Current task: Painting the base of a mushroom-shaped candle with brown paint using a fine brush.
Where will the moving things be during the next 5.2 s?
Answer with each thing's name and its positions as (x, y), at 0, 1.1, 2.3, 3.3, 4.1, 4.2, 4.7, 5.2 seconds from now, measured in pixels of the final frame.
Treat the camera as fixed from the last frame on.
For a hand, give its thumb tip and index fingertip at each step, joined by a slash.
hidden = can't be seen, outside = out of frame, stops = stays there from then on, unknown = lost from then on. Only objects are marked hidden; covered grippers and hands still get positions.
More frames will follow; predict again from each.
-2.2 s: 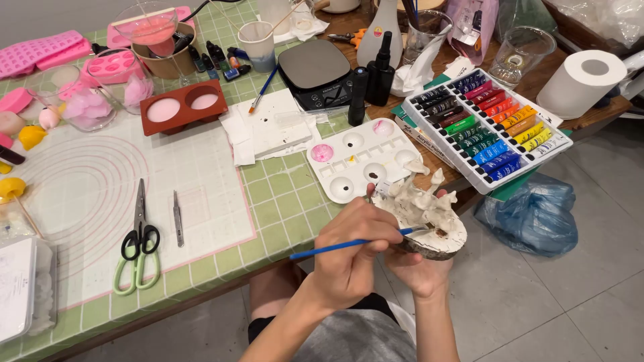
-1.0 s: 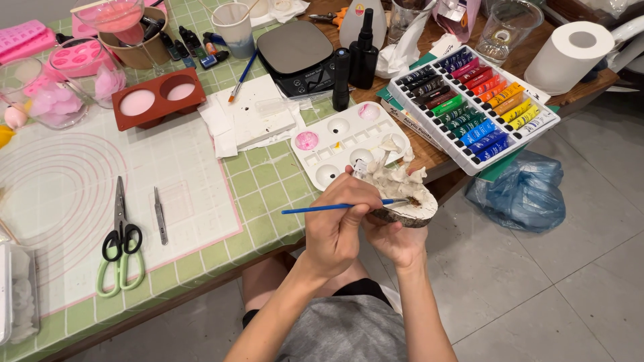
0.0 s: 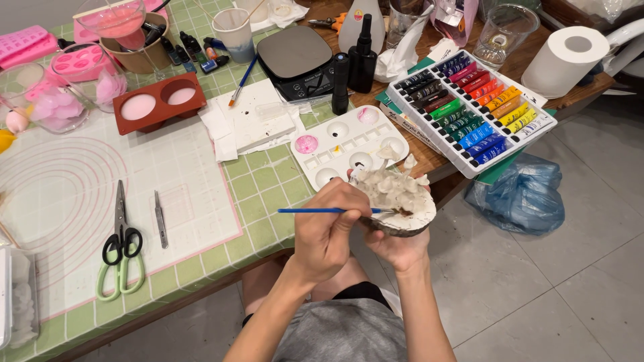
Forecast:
fine blue paintbrush: (340, 210) (290, 207) (331, 151) (374, 226) (382, 240) (379, 240) (388, 249) (396, 255)
white mushroom candle on wood slice: (396, 201) (417, 197) (430, 182) (415, 187) stops
left hand: (361, 207)/(364, 213) (311, 202)/(321, 208) (337, 149)/(344, 148) (395, 211)/(395, 207) (398, 226)/(400, 216) (401, 222)/(397, 215) (407, 231)/(404, 219) (416, 241)/(410, 224)
right hand: (425, 188)/(378, 181) (474, 190)/(410, 156) (482, 180)/(426, 154) (466, 191)/(418, 164) (465, 196)/(417, 167) (465, 195)/(416, 168) (461, 197)/(417, 172) (464, 193)/(410, 164)

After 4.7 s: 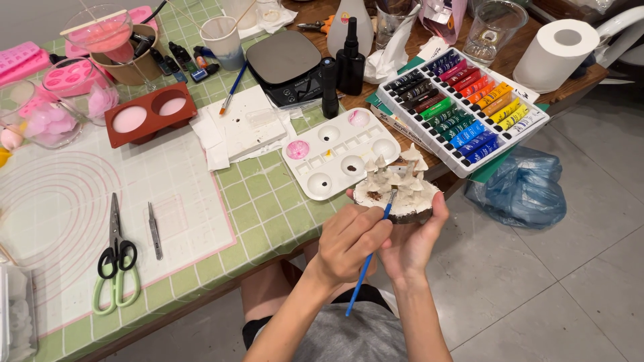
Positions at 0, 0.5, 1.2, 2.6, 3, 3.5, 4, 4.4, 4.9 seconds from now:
fine blue paintbrush: (371, 252) (380, 258) (388, 259) (361, 244) (378, 254) (365, 250) (365, 232) (270, 197) (315, 159)
white mushroom candle on wood slice: (397, 193) (400, 192) (401, 193) (398, 197) (397, 196) (398, 196) (396, 193) (384, 200) (434, 195)
left hand: (391, 233)/(386, 222) (399, 243)/(391, 227) (399, 247)/(399, 228) (380, 229)/(379, 224) (392, 234)/(389, 227) (378, 236)/(379, 230) (379, 227)/(382, 225) (289, 190)/(309, 190) (320, 155)/(327, 157)
right hand: (446, 196)/(403, 173) (446, 193)/(394, 165) (446, 192)/(397, 165) (450, 195)/(405, 171) (448, 194)/(391, 167) (447, 196)/(395, 169) (442, 193)/(403, 170) (429, 179)/(372, 169) (475, 227)/(434, 159)

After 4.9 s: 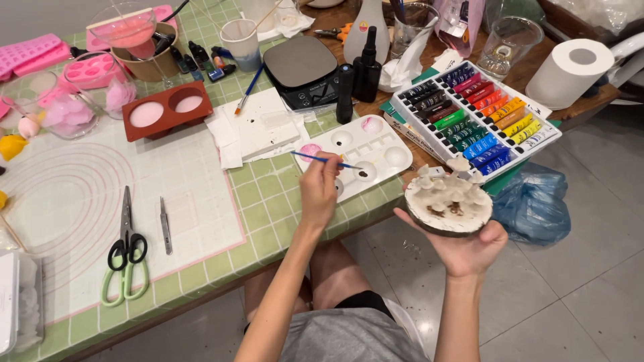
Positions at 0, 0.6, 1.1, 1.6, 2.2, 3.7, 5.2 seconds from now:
fine blue paintbrush: (328, 162) (335, 163) (299, 202) (392, 263) (408, 259) (403, 243) (398, 238)
white mushroom candle on wood slice: (448, 203) (436, 192) (423, 198) (405, 199) (406, 201) (401, 198) (401, 198)
left hand: (334, 158)/(340, 160) (341, 161)/(344, 162) (315, 195)/(326, 188) (415, 238)/(408, 231) (428, 244)/(418, 232) (413, 232)/(413, 222) (413, 230)/(407, 222)
right hand: (489, 237)/(449, 167) (487, 189)/(418, 165) (455, 194)/(399, 178) (447, 196)/(389, 179) (446, 198)/(387, 177) (434, 199)/(400, 187) (442, 203)/(399, 183)

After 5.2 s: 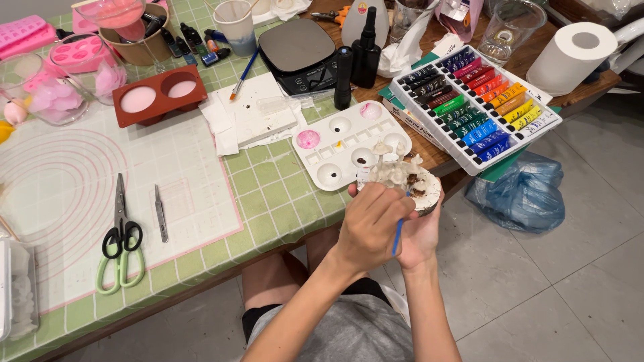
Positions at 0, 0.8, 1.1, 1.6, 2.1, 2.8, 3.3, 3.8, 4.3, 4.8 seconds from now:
fine blue paintbrush: (401, 221) (395, 225) (397, 227) (403, 229) (402, 232) (385, 219) (366, 197) (322, 202) (382, 247) (370, 220)
left hand: (415, 213)/(409, 205) (409, 215)/(408, 205) (409, 219)/(410, 204) (413, 221)/(411, 208) (413, 225)/(408, 213) (391, 210)/(395, 207) (380, 190)/(380, 198) (343, 188)/(353, 194) (402, 232)/(394, 220) (383, 209)/(384, 203)
right hand: (442, 188)/(399, 169) (438, 186)/(395, 170) (437, 187)/(394, 171) (439, 186)/(398, 167) (439, 185)/(393, 167) (441, 186)/(397, 168) (441, 187)/(396, 168) (406, 209)/(423, 164) (401, 212)/(433, 168) (393, 212)/(430, 166)

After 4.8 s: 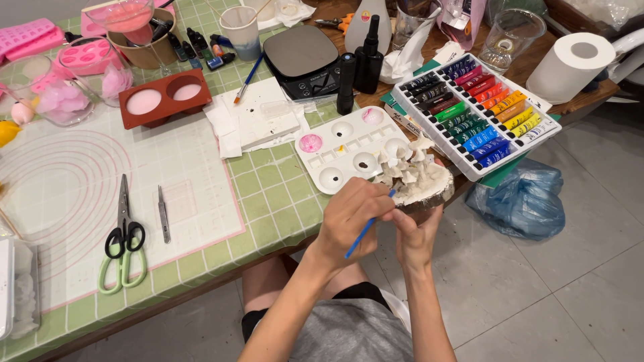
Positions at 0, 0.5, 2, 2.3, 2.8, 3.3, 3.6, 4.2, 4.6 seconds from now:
fine blue paintbrush: (372, 220) (372, 211) (359, 197) (346, 196) (361, 211) (280, 165) (308, 154) (344, 150) (319, 158)
white mushroom candle on wood slice: (414, 181) (416, 185) (406, 192) (407, 190) (404, 198) (419, 195) (429, 192) (428, 187) (426, 185)
left hand: (385, 209)/(387, 204) (380, 208)/(386, 204) (373, 196)/(375, 200) (364, 191)/(365, 198) (372, 209)/(376, 212) (287, 160)/(295, 155) (319, 151)/(323, 150) (351, 152)/(351, 151) (334, 156)/(339, 155)
right hand: (395, 214)/(432, 169) (393, 218)/(437, 169) (392, 226)/(408, 180) (395, 220)/(398, 182) (438, 213)/(410, 167) (463, 195)/(427, 159) (475, 203)/(438, 158) (472, 199)/(428, 159) (470, 198)/(427, 159)

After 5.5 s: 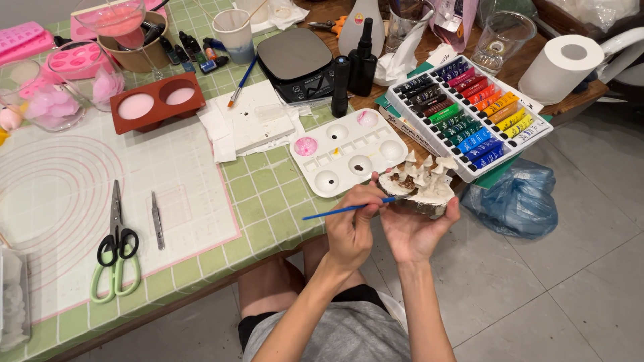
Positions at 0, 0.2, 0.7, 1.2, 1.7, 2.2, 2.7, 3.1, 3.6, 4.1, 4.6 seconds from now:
fine blue paintbrush: (360, 206) (356, 205) (361, 203) (364, 200) (366, 202) (373, 211) (389, 224) (371, 215) (371, 224) (384, 230) (382, 218)
white mushroom candle on wood slice: (417, 187) (418, 186) (419, 186) (418, 184) (418, 183) (419, 185) (420, 186) (426, 188) (436, 189) (441, 191) (443, 194)
left hand: (376, 199)/(378, 201) (376, 197)/(378, 197) (380, 196)/(383, 196) (381, 192)/(385, 192) (383, 192)/(387, 192) (393, 200)/(392, 198) (408, 213)/(402, 210) (390, 202)/(389, 203) (390, 205)/(389, 206) (400, 213)/(400, 210) (396, 206)/(397, 206)
right hand: (457, 197)/(413, 161) (457, 198)/(416, 161) (461, 198)/(416, 160) (455, 196)/(421, 167) (456, 197)/(419, 166) (457, 197)/(420, 165) (461, 197)/(430, 165) (457, 200)/(423, 169) (438, 200)/(442, 172) (430, 204)/(471, 188) (427, 209)/(455, 175)

